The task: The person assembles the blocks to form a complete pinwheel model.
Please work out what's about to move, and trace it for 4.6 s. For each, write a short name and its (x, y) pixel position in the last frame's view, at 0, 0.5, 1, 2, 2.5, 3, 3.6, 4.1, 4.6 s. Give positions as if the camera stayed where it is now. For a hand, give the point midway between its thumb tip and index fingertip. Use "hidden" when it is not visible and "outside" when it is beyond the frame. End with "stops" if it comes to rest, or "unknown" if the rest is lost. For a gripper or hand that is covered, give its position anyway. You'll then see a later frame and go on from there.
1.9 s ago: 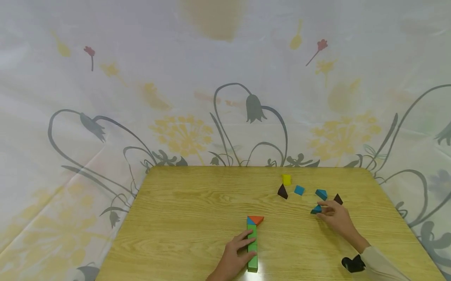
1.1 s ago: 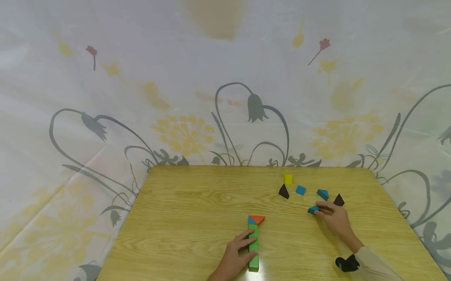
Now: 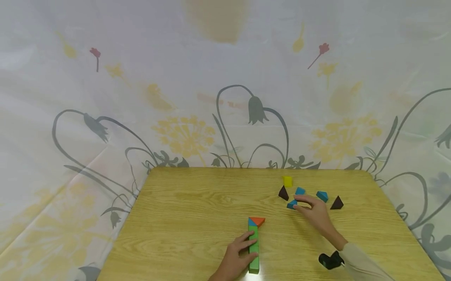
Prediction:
blue triangular block: (292, 205) (283, 203) (274, 202) (260, 207) (255, 211) (254, 212) stops
right hand: (295, 200) (286, 198) (277, 198) (262, 204) (258, 207) (256, 209) stops

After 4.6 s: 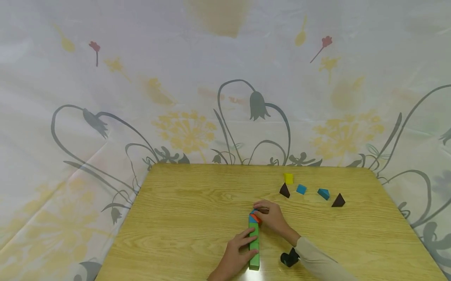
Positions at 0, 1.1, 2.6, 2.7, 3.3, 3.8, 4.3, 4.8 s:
right hand: (255, 209) (254, 210) (291, 190) (295, 189) (314, 190) (331, 194) (336, 197) (335, 198)

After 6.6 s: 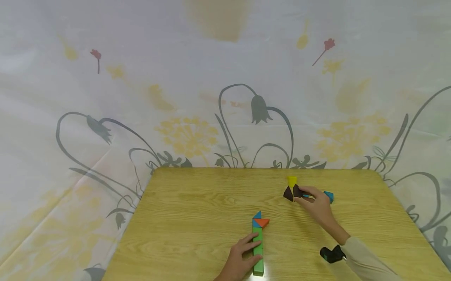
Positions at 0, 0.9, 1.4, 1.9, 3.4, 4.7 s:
dark brown triangular block: (297, 191) (275, 193) (263, 196) (256, 200) (256, 207) (255, 209)
right hand: (297, 193) (276, 195) (263, 197) (256, 201) (253, 204) (253, 208)

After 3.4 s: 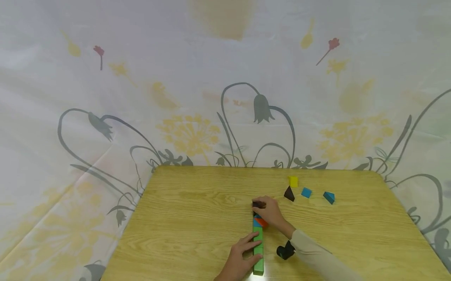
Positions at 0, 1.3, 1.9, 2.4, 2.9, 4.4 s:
right hand: (254, 204) (253, 207) (259, 204) (276, 197) (297, 194) (332, 195)

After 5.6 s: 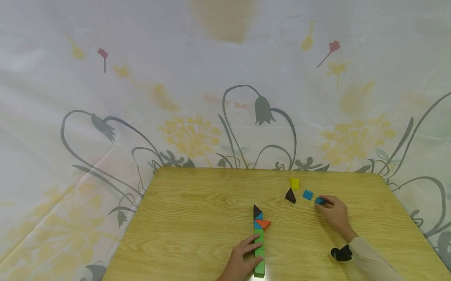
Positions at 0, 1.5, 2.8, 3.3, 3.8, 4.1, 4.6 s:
blue triangular block: (320, 201) (291, 211) (282, 207) (272, 203) (261, 202) (254, 204) (248, 209)
right hand: (318, 200) (291, 211) (279, 205) (270, 201) (259, 201) (252, 203) (245, 208)

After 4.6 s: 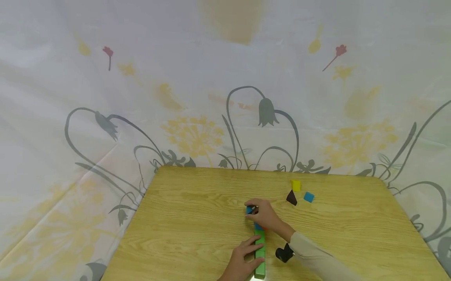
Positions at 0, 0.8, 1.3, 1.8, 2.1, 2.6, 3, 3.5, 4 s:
blue triangular block: (249, 210) (248, 214) (247, 216) (249, 218) stops
right hand: (246, 209) (242, 212) (245, 212) (248, 215) (249, 216) (249, 216) (254, 207) (268, 195) (283, 190)

